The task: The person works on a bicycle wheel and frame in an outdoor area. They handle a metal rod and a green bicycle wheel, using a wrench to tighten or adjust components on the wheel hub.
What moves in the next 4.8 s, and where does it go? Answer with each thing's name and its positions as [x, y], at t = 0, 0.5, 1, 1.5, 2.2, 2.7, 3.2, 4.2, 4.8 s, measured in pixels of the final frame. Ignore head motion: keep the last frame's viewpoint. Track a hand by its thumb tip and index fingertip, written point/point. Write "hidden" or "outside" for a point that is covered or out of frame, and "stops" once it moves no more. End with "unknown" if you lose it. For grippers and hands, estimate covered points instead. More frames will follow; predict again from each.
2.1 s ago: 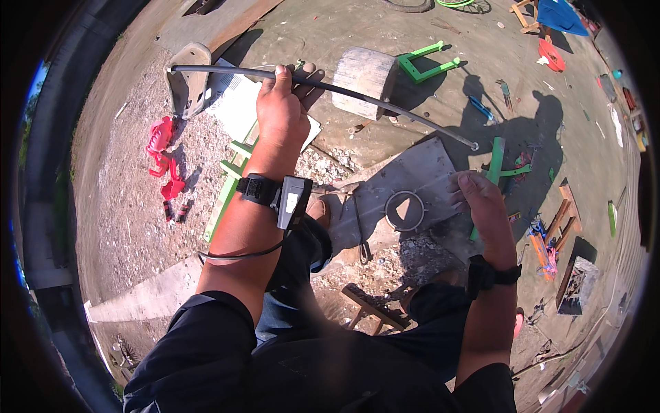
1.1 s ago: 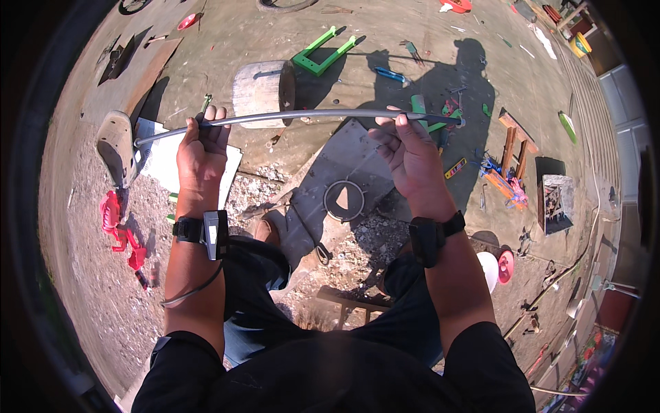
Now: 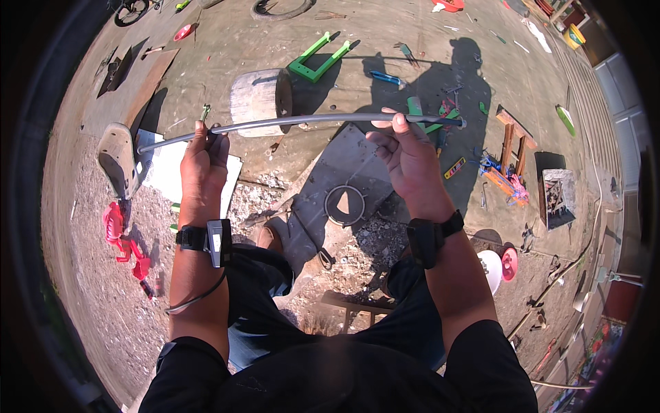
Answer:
long metal axle rod: [304, 119] [308, 120] [311, 120] [311, 119] [278, 122] [277, 121] [279, 125] [257, 136] [208, 137]
left hand: [198, 126]/[207, 129] [203, 132]/[212, 128] [207, 130]/[215, 130] [205, 124]/[211, 134] [213, 121]/[225, 126] [218, 123]/[227, 125] [222, 130]/[229, 122] [187, 131]/[206, 120] [199, 118]/[212, 116]
right hand: [401, 116]/[387, 116] [400, 117]/[385, 116] [401, 117]/[385, 113] [401, 116]/[384, 111] [411, 116]/[398, 109] [414, 116]/[400, 110] [413, 120]/[400, 115] [382, 135]/[369, 140] [391, 128]/[378, 129]

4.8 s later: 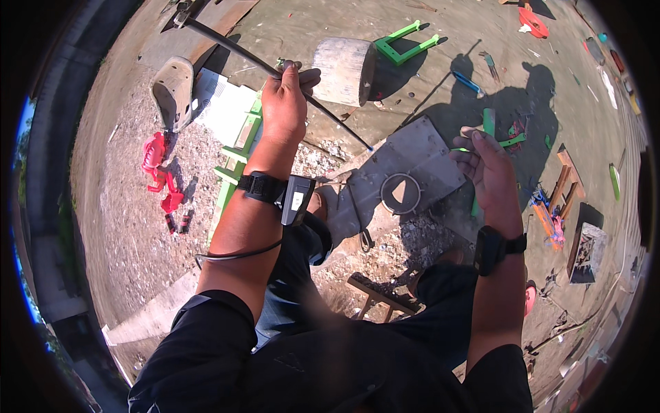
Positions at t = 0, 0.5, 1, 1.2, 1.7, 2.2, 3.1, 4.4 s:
long metal axle rod: [294, 86] [321, 86] [336, 84] [337, 87] [348, 87] [406, 116] [438, 156] [361, 109]
left hand: [290, 64]/[302, 66] [337, 85]/[333, 88] [356, 97]/[343, 95] [355, 95]/[342, 92] [366, 93]/[353, 89] [407, 136]/[402, 124] [427, 168]/[429, 153] [255, 58]/[268, 62]
right hand: [480, 134]/[466, 130] [481, 134]/[468, 132] [483, 137]/[468, 134] [484, 138]/[469, 135] [482, 137]/[469, 133] [488, 140]/[483, 105] [488, 167]/[489, 142] [467, 173]/[481, 148]

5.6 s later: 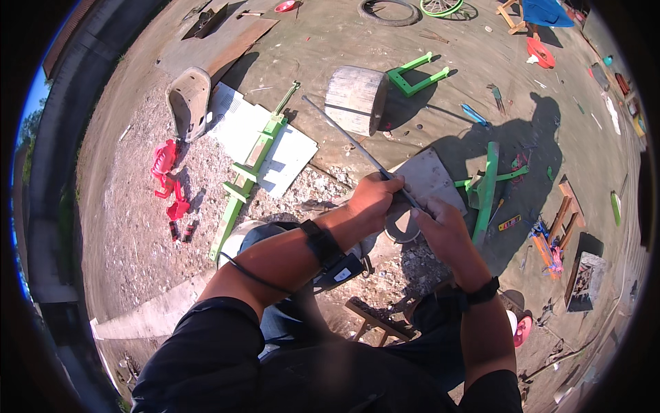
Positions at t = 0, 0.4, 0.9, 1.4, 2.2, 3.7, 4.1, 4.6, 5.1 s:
long metal axle rod: [369, 158] [299, 88] [312, 98] stops
left hand: [402, 174]/[404, 179] [319, 103]/[307, 102] [383, 158]/[375, 139] [413, 268]/[417, 253] [405, 271]/[414, 253] stops
right hand: [416, 212]/[415, 205] [426, 208]/[417, 198] [437, 209]/[431, 195] [487, 212]/[478, 197] [419, 227]/[421, 219] [413, 230]/[417, 221] stops

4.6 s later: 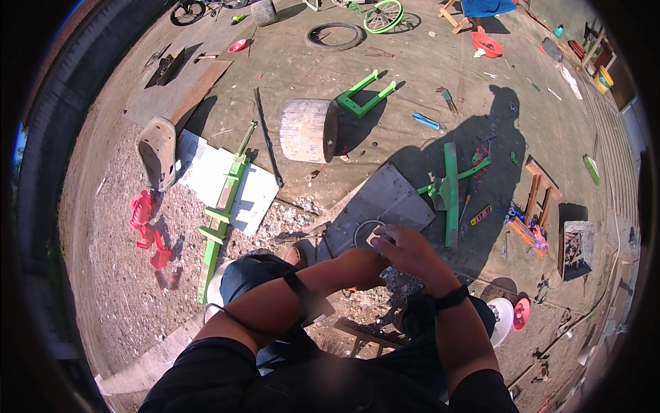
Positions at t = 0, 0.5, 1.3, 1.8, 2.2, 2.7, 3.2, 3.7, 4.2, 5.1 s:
left hand: [378, 285]/[387, 263] [380, 286]/[389, 263] [380, 285]/[386, 265] [380, 286]/[385, 265] [380, 285]/[385, 264] [380, 284]/[386, 265] [380, 284]/[386, 264] [380, 284]/[386, 265] [380, 285]/[386, 264] [386, 290]/[390, 277]
right hand: [374, 242]/[379, 234] [372, 245]/[378, 234] [374, 243]/[378, 236] [374, 243]/[378, 236] [373, 243]/[377, 235] [377, 241]/[378, 239] [374, 241]/[378, 236] [376, 241]/[378, 239] [372, 242]/[378, 235] [379, 258]/[382, 246]

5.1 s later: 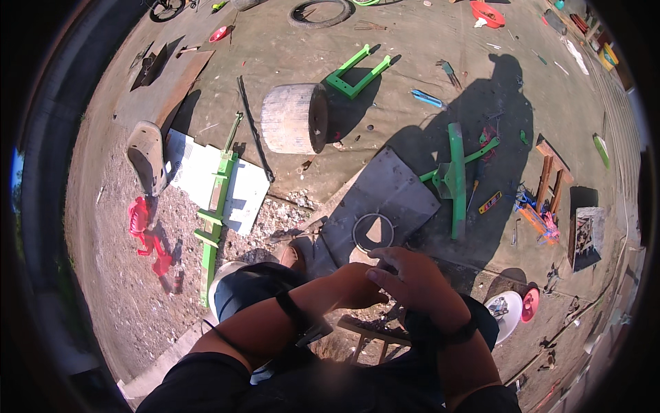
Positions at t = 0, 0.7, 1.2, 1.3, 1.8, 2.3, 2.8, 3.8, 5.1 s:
green spoked wheel with pedals: [365, 2] [365, 2] [365, 2] [365, 2] [365, 2] [365, 2] outside outside outside
left hand: [386, 297]/[390, 280] [367, 275]/[364, 256] [305, 51]/[296, 64] [306, 33]/[296, 49] [304, 0]/[300, 15] outside outside outside outside
right hand: [374, 275]/[379, 257] [461, 245]/[449, 254] [598, 163]/[590, 176] [589, 115]/[583, 128] outside outside outside/[399, 5] outside outside

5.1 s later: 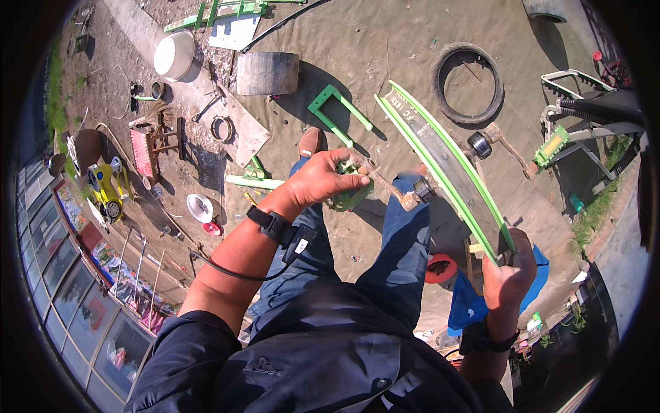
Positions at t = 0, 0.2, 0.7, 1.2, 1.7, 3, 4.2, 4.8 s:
green spoked wheel with pedals: [449, 173] [453, 174] [445, 174] [432, 181] [425, 183] [424, 179] [423, 175] [422, 173]
left hand: [368, 182]/[366, 175] [367, 187]/[365, 180] [377, 224]/[378, 216] [378, 240]/[381, 230] [371, 242]/[375, 231] [367, 242]/[371, 232] [358, 238]/[359, 228] [356, 236]/[360, 226]
right hand: [485, 247]/[500, 238] [488, 246]/[500, 232] [484, 238]/[492, 224] [474, 236]/[479, 229] [468, 232]/[474, 228] [466, 231]/[472, 226] [447, 233]/[462, 216] [446, 230]/[461, 214]

